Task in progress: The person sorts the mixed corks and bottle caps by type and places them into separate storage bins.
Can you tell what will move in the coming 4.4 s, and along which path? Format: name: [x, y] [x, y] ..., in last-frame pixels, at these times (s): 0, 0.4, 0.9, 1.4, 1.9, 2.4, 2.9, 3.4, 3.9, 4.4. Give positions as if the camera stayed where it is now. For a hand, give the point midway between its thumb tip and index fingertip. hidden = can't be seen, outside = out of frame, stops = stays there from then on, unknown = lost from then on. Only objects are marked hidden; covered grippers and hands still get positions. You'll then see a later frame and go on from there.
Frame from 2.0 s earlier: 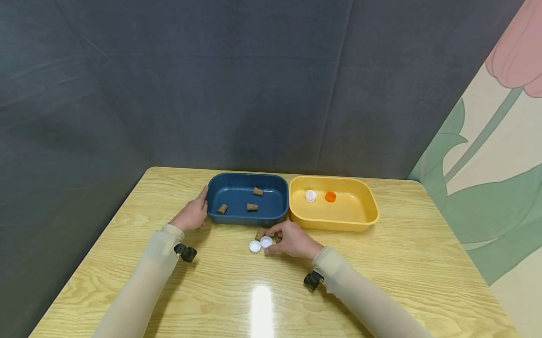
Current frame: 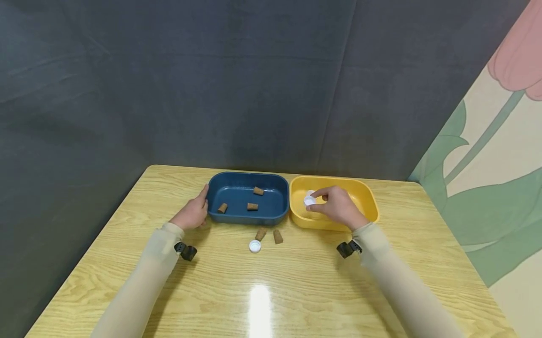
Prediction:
white bottle cap: [309, 201] [327, 189] [331, 188] [331, 194] stops
right hand: [315, 204] [332, 191] [338, 188] [336, 187] [328, 188] [312, 194] [294, 214] [280, 230] [279, 240] [280, 238]

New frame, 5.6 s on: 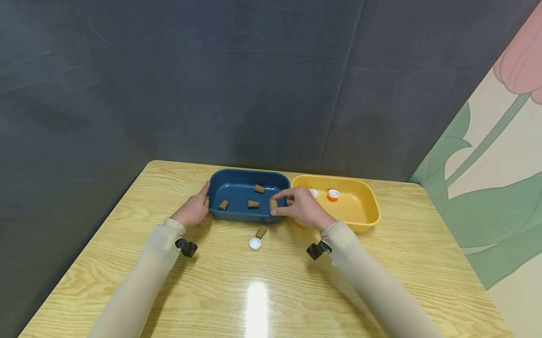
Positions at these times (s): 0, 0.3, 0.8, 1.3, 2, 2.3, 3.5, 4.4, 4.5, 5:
white bottle cap: [255, 243] [255, 243] [255, 243] [255, 243] [255, 243] [255, 243] [255, 247] [273, 232] [279, 227] [315, 192]
right hand: [277, 207] [273, 200] [274, 196] [276, 198] [264, 222] [259, 234] [256, 251] [274, 237] [280, 232] [318, 196]

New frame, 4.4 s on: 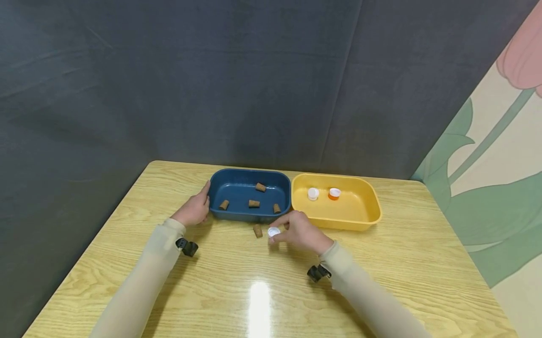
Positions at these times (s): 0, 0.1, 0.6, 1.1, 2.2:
white bottle cap: [274, 232] [280, 227] [316, 191] [337, 179] [336, 189]
right hand: [275, 236] [280, 232] [319, 195] [340, 182] [342, 180]

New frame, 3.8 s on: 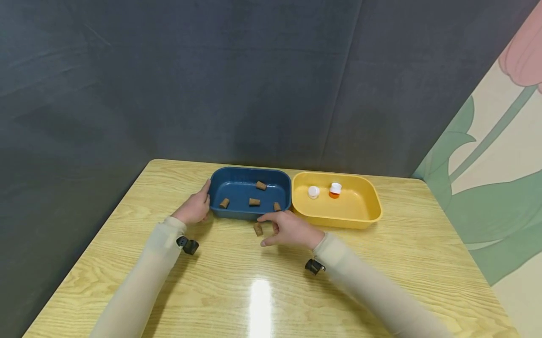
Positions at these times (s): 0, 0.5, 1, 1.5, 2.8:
brown cork: [258, 229] [258, 229] [259, 230] [260, 233] [268, 192]
right hand: [265, 232] [263, 233] [262, 234] [263, 235] [272, 194]

